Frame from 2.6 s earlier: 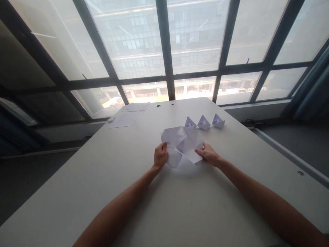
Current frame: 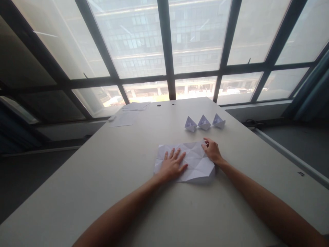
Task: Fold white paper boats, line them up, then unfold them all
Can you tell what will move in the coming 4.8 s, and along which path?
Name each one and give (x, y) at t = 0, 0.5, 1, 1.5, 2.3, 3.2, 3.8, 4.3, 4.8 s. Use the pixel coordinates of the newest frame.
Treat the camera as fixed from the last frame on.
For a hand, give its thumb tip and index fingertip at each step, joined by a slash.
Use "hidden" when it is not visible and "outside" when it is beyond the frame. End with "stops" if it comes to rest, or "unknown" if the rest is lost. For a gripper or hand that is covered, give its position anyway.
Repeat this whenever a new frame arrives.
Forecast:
white paper boat: (186, 163) (184, 160) (180, 160) (181, 161) (175, 163) (161, 161) (160, 166) (162, 172) (162, 171)
left hand: (187, 164)/(185, 153) (186, 162)/(185, 151) (169, 152)/(168, 145) (161, 145)/(160, 140) (184, 164)/(184, 152) (167, 159)/(168, 147) (171, 160)/(172, 151) (177, 156)/(174, 147) (177, 155)/(175, 145)
right hand: (203, 143)/(203, 138) (186, 159)/(186, 151) (191, 155)/(193, 146) unknown

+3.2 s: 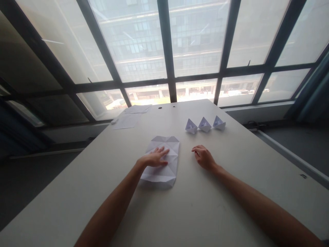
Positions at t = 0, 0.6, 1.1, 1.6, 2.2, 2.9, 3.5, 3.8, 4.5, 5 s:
white paper boat: (161, 162) (161, 167) (162, 173) (163, 173) (154, 177) (152, 174) stops
white paper boat: (191, 127) (191, 127) (191, 127) (191, 127) (190, 126) (179, 153) (187, 164) (189, 167) (187, 167) (185, 161)
left hand: (167, 161)/(169, 148) (172, 162)/(173, 152) (178, 157)/(175, 149) (178, 156)/(176, 147) (172, 164)/(172, 150) (176, 146)/(179, 149) (187, 157)/(189, 154) (185, 155)/(184, 155) (186, 157)/(186, 156) (178, 151)/(179, 152)
right hand: (197, 153)/(191, 152) (181, 181)/(173, 173) (180, 181)/(173, 176) (194, 147)/(192, 141) (194, 132)/(194, 126) (184, 170)/(183, 169) (190, 161)/(183, 150) (188, 157)/(185, 159) (188, 158)/(184, 159) (188, 155)/(184, 155)

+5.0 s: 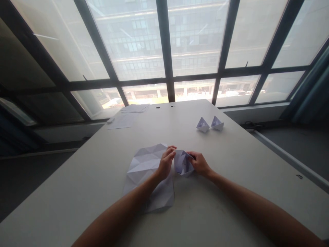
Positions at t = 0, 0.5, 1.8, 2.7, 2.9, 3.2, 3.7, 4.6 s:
white paper boat: (184, 163) (191, 154) (186, 158) (184, 167) (184, 168) (185, 166) (188, 163) (191, 159)
left hand: (176, 152)/(177, 154) (184, 159)/(182, 159) (178, 151)/(177, 143) (182, 156)/(181, 164) (182, 157)/(182, 164) (181, 155)/(181, 162) (174, 149)/(176, 152) (178, 152)/(180, 150)
right hand: (187, 157)/(182, 156) (196, 151)/(195, 145) (192, 156)/(190, 157) (186, 159)/(186, 159) (185, 159)/(186, 160) (190, 154)/(190, 158) (202, 144)/(197, 150) (195, 148)/(194, 150)

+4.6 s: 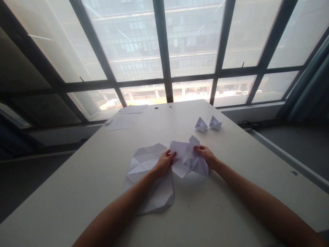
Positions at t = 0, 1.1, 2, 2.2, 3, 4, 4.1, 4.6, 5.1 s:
white paper boat: (189, 158) (189, 144) (172, 176) (164, 179) (150, 173) (147, 182) (151, 179) (151, 177) (146, 174)
left hand: (177, 152)/(179, 150) (182, 156)/(179, 150) (141, 170)/(143, 161) (140, 172)/(139, 163) (139, 181)/(136, 168) (149, 167)/(157, 161) (156, 158)/(160, 151) (159, 162)/(158, 152) (167, 149)/(162, 144)
right hand: (193, 148)/(193, 149) (204, 140)/(204, 144) (185, 145)/(185, 148) (174, 146)/(174, 148) (157, 142)/(158, 143) (151, 165)/(152, 154) (155, 163)/(152, 154) (154, 179)/(158, 161) (142, 203)/(136, 195)

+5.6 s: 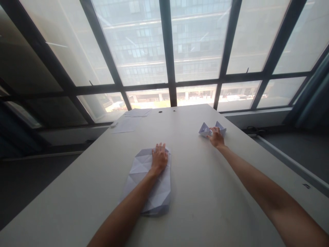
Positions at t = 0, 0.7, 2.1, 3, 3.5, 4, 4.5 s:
white paper boat: (149, 180) (162, 195) stops
white paper boat: (205, 130) (182, 161) (186, 166) (191, 153) (189, 153) (195, 151) (194, 150)
left hand: (166, 152)/(166, 144) (180, 152)/(179, 161) unknown
right hand: (209, 134)/(209, 129) (188, 167)/(185, 166) (200, 154)/(197, 157) (209, 146)/(209, 148) (202, 153)/(202, 156) (211, 148)/(211, 151) (214, 146)/(213, 148)

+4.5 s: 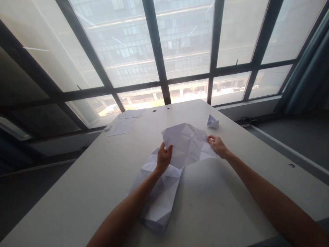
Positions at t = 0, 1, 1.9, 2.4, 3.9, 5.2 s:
white paper boat: (188, 145) (160, 173) (156, 184) hidden (153, 181) (137, 186)
left hand: (173, 145)/(171, 142) (129, 183)/(129, 187) (157, 225)/(159, 208) (162, 182)/(164, 168) (161, 176)/(159, 163) (173, 150)/(174, 144)
right hand: (207, 139)/(207, 141) (174, 147)/(175, 147) (171, 152)/(172, 153) unknown

